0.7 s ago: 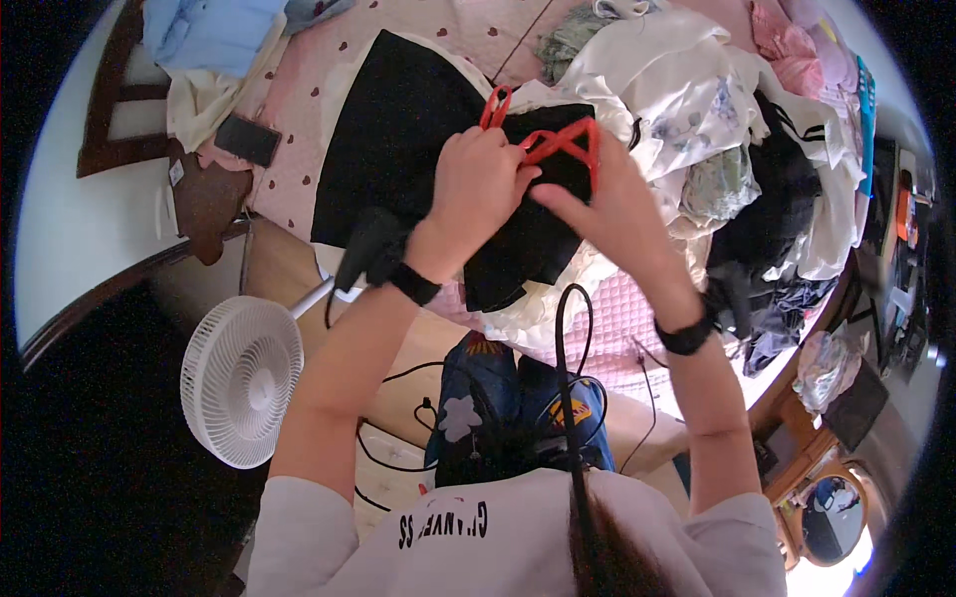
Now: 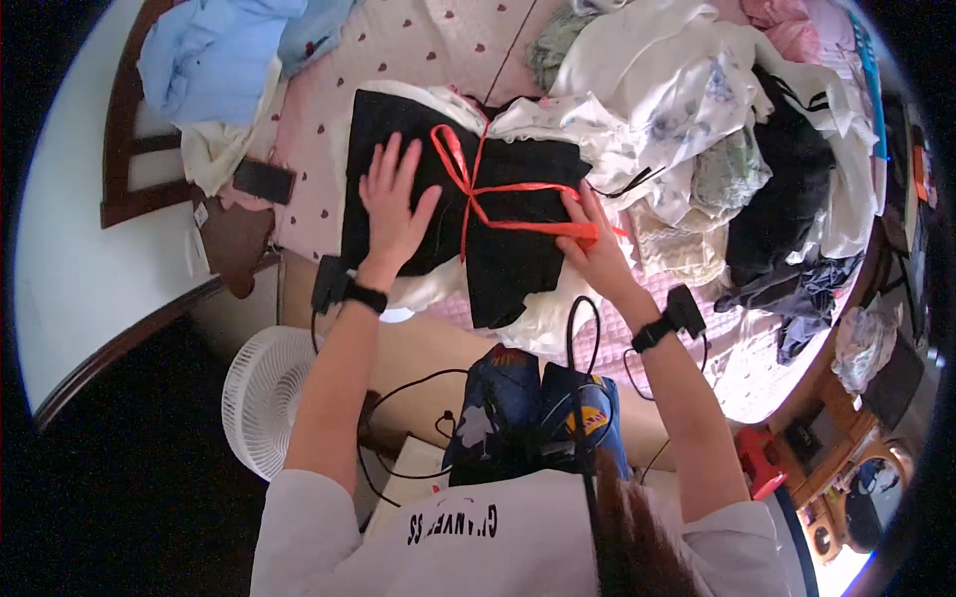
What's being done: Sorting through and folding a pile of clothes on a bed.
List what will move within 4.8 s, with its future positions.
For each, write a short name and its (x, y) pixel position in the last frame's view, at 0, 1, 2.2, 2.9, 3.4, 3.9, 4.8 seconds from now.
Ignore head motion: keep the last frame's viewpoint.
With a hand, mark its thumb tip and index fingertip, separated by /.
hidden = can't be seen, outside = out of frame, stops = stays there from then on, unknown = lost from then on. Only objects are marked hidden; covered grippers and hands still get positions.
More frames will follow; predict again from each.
black clothes bundle tied with red ribbon: (471, 201) (445, 239) (510, 177) (517, 165) (500, 171) stops
left hand: (432, 187)/(411, 144) (400, 286)/(441, 260) (414, 139)/(405, 125) (458, 63)/(433, 64) (411, 85)/(395, 79) (455, 125)/(440, 90) (513, 160)/(483, 157)
right hand: (561, 243)/(570, 197) (465, 198)/(505, 172) (609, 241)/(592, 182) (597, 121)/(610, 107) (596, 132)/(615, 92) (538, 204)/(585, 144) (693, 413)/(696, 404)

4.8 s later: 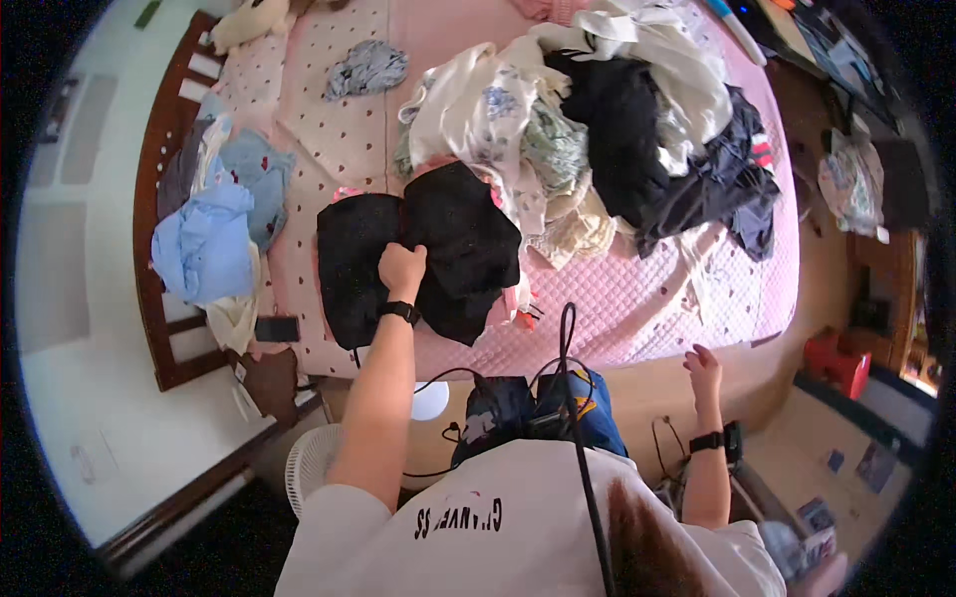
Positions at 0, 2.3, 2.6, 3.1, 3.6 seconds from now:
black clothes bundle tied with red ribbon: (418, 257) (921, 328) (927, 336) (923, 322) (926, 319)
blue-edged wardrobe door: hidden (868, 464) (868, 464) (803, 580) (807, 540)
right hand: (688, 353)/(691, 345) (820, 467)/(817, 475) (893, 447)/(891, 470) (865, 469)/(859, 485) (853, 485)/(847, 494)

